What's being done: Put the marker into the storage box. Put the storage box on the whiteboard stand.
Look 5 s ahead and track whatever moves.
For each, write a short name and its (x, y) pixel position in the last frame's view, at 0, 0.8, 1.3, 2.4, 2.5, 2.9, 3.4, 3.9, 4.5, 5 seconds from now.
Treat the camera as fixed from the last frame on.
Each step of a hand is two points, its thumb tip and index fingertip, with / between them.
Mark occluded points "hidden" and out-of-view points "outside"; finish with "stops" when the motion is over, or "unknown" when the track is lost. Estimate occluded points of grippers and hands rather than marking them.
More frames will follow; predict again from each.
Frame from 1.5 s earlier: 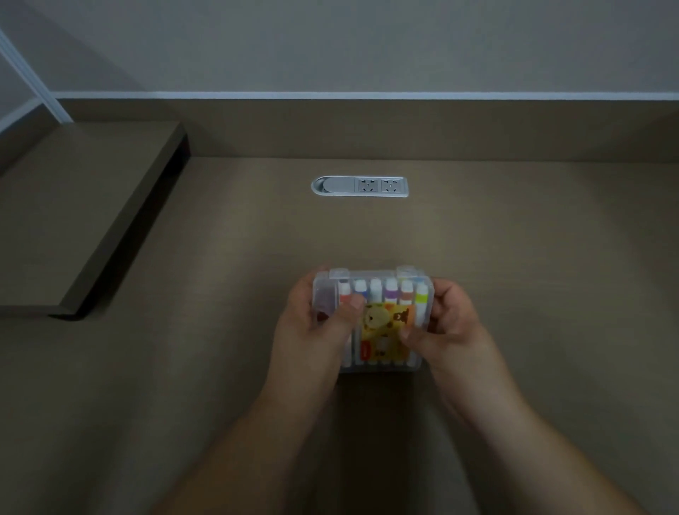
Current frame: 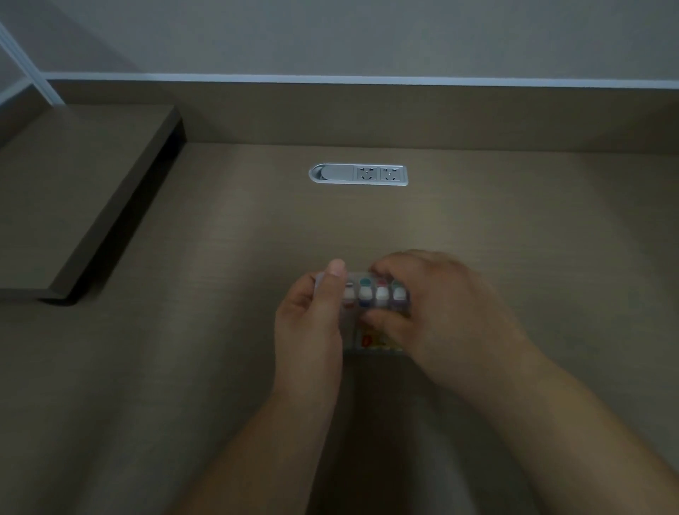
clear plastic marker box with yellow cartoon label: (363, 312) (388, 323) hidden hidden hidden hidden hidden hidden hidden hidden
left hand: (334, 257)/(352, 278) (393, 293)/(377, 278) unknown
right hand: (356, 311)/(366, 278) (434, 285)/(403, 283) unknown

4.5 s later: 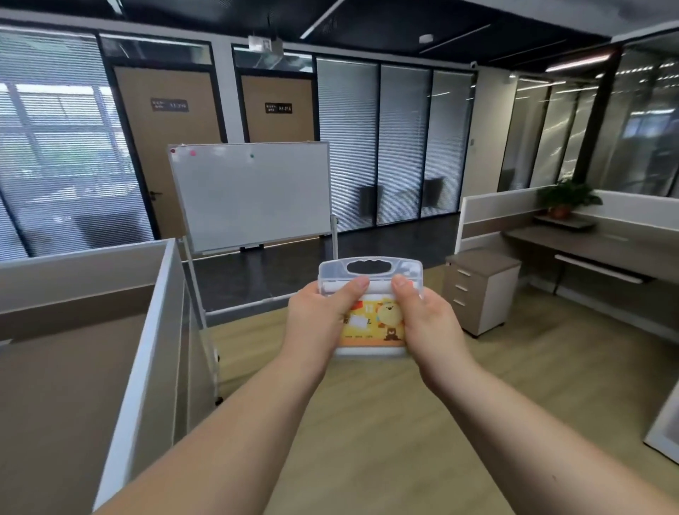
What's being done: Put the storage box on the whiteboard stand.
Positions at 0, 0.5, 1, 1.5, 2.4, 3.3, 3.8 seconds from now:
clear plastic marker box with yellow cartoon label: (370, 307) (360, 268) (298, 237) (289, 219) (242, 208) (224, 212) (216, 229)
left hand: (366, 280)/(358, 289) (356, 250)/(351, 257) (294, 223)/(291, 229) (286, 208)/(283, 215) (238, 201)/(238, 206) (220, 205)/(217, 208) (213, 227)/(207, 228)
right hand: (399, 277)/(381, 298) (378, 247)/(367, 262) (308, 221)/(302, 234) (296, 206)/(291, 218) (247, 197)/(243, 208) (227, 206)/(229, 213) (221, 228)/(225, 232)

